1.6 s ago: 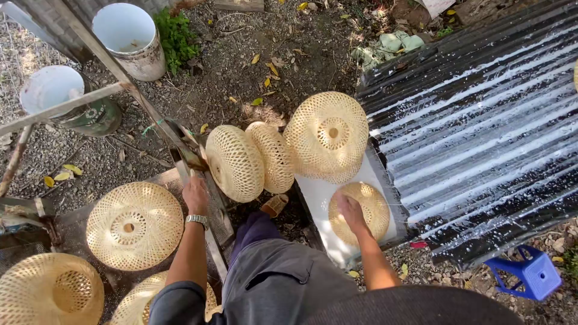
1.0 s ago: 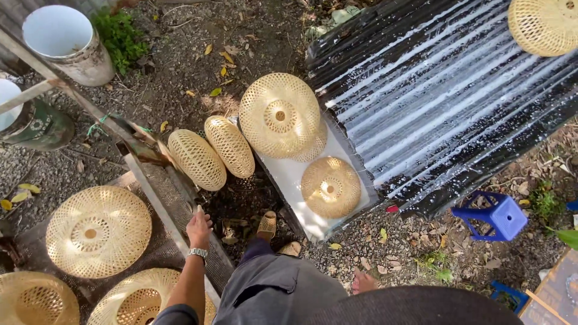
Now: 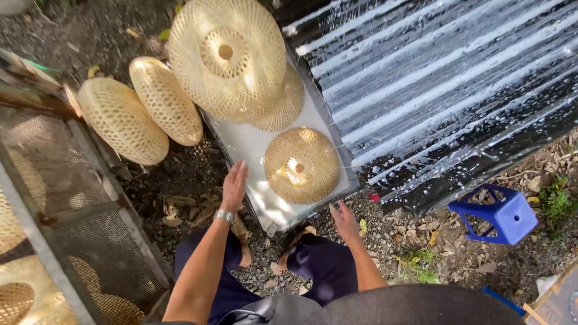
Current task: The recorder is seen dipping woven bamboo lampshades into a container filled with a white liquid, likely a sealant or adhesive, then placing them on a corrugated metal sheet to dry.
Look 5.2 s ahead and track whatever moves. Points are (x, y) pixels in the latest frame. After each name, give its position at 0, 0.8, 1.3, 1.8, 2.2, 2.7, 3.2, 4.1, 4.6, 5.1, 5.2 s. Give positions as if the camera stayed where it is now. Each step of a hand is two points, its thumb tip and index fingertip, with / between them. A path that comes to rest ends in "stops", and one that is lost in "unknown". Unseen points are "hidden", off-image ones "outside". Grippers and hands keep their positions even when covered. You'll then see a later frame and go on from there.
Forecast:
woven bamboo lampshade: (302, 165) (297, 160) (293, 156) (311, 168) (311, 178) (302, 164) (295, 164) (308, 177) (371, 142) (422, 145) (425, 142)
left hand: (245, 166)/(239, 160) (253, 145)/(259, 152) (284, 150)/(274, 140) (290, 157)/(297, 158) (322, 181)/(308, 177) (268, 148)/(257, 142) (261, 144)/(258, 148) (267, 175)/(278, 171) (320, 155)/(319, 138) (360, 127)/(362, 120) (350, 129)/(352, 122)
right hand: (332, 208)/(340, 200) (328, 145)/(330, 145) (319, 146)/(319, 148) (342, 142)/(328, 138) (349, 150)/(341, 148) (333, 144)/(330, 141) (343, 139)/(343, 132) (325, 140)/(345, 124) (422, 123)/(435, 103) (368, 157)/(382, 134) (370, 155)/(381, 133)

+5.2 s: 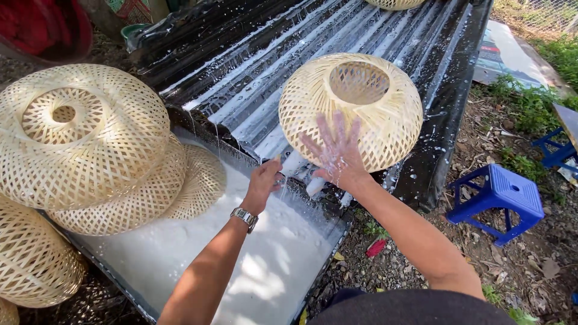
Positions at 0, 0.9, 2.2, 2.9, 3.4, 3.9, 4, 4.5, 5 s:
woven bamboo lampshade: (351, 111) (385, 36) stops
woven bamboo lampshade: (77, 134) (33, 163) (144, 235) (228, 258) (231, 254) (240, 270) (237, 261) (231, 224) (247, 251)
left hand: (275, 162)/(278, 162) (149, 204)/(131, 191) (119, 268)/(78, 240) (190, 247)/(181, 258) (196, 253)/(180, 264) (184, 263)/(200, 252) (173, 249)/(196, 258) (194, 236)/(181, 234) (195, 238)/(202, 258)
right hand: (311, 175)/(301, 133) (304, 166)/(305, 152) (250, 205)/(253, 199) (276, 224)/(289, 220) (277, 234)/(287, 239) (288, 224)/(297, 232) (296, 218)/(300, 228) (301, 204)/(294, 215) (286, 219)/(295, 226)

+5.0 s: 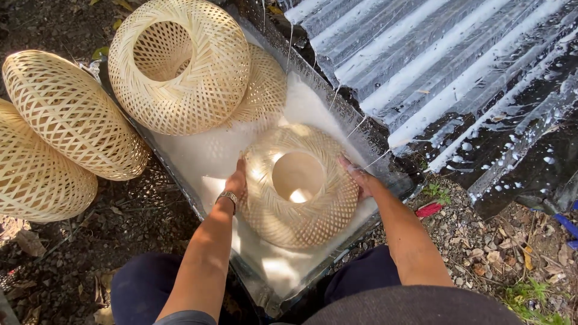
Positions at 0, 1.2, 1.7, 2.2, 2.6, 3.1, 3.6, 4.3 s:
woven bamboo lampshade: (299, 186) (325, 164) (469, 61) outside outside hidden hidden hidden
woven bamboo lampshade: (179, 67) (179, 67) (179, 67) (133, 100) (161, 87) (239, 157) (280, 180) (294, 210)
left hand: (241, 158)/(244, 178) (212, 174)/(246, 160) (315, 96)/(313, 81) (215, 128)/(186, 98) (209, 124)/(176, 72) (266, 220)/(258, 156) (235, 157)/(213, 147) (247, 185)/(235, 188)
right hand: (341, 160)/(344, 169) (366, 59)/(388, 35) (353, 148)/(359, 100) (314, 88)/(319, 60) (326, 136)/(331, 99) (302, 151)/(318, 126) (323, 181)/(348, 166) (328, 189)/(343, 186)

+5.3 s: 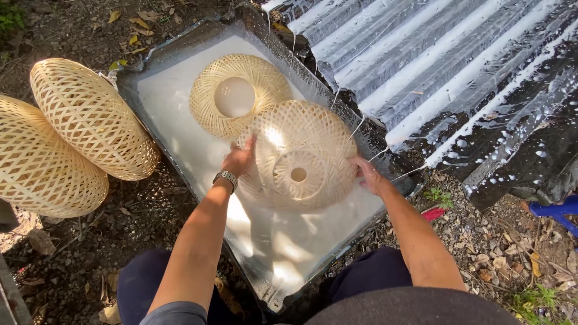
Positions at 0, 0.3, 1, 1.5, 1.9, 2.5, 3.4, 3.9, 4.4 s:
woven bamboo lampshade: (296, 156) (302, 171) (312, 200) (280, 201) (276, 160) (404, 13) outside outside outside
left hand: (250, 141)/(234, 141) (253, 155)/(251, 153) (256, 172)/(277, 184) (219, 154)/(231, 177) (188, 129)/(198, 143) outside (295, 99)/(280, 78) (239, 144)/(223, 126) (256, 141)/(245, 117)
right hand: (350, 162)/(349, 157) (347, 163)/(348, 167) (350, 159)/(361, 168) (343, 153)/(335, 177) (353, 138)/(363, 123) (505, 54)/(478, 47) (497, 75)/(488, 48) (395, 125)/(412, 102) (370, 130)/(383, 108)

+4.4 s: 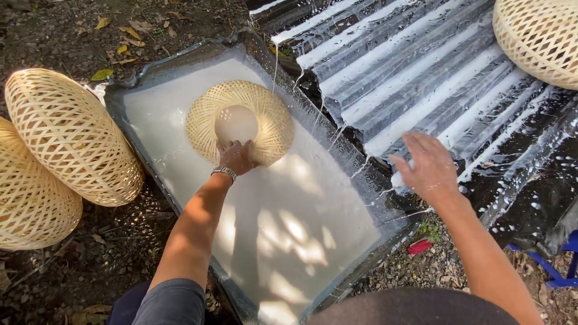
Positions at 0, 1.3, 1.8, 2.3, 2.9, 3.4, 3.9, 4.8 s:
woven bamboo lampshade: (239, 125) (244, 169) (237, 179) (271, 190) (284, 191) (272, 176) (270, 148) hidden
left hand: (260, 164)/(249, 139) (221, 193)/(254, 198) (210, 178)/(197, 159) (207, 190)/(218, 204) (237, 218)/(260, 207) (225, 223)/(248, 199) (176, 198)/(201, 187) (496, 16)/outside
right hand: (385, 163)/(396, 141) (225, 156)/(241, 133) (297, 170)/(278, 173) (321, 177)/(318, 175) (293, 160)/(323, 140) (289, 171)/(322, 119) (330, 174)/(345, 142) outside

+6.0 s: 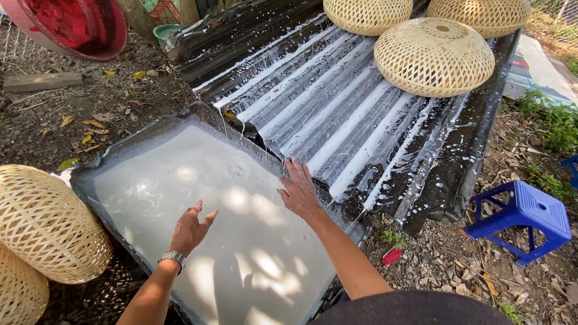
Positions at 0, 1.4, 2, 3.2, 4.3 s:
woven bamboo lampshade: (51, 224) outside outside (267, 240) (261, 219)
left hand: (214, 214)/(197, 203) (92, 239)/(7, 259) (9, 282)/outside (231, 227)/(208, 219) (203, 217)/(191, 215)
right hand: (279, 191)/(282, 180) (283, 250)/(282, 235) (281, 254)/(278, 237) (306, 218)/(316, 207) (315, 201)/(305, 211)

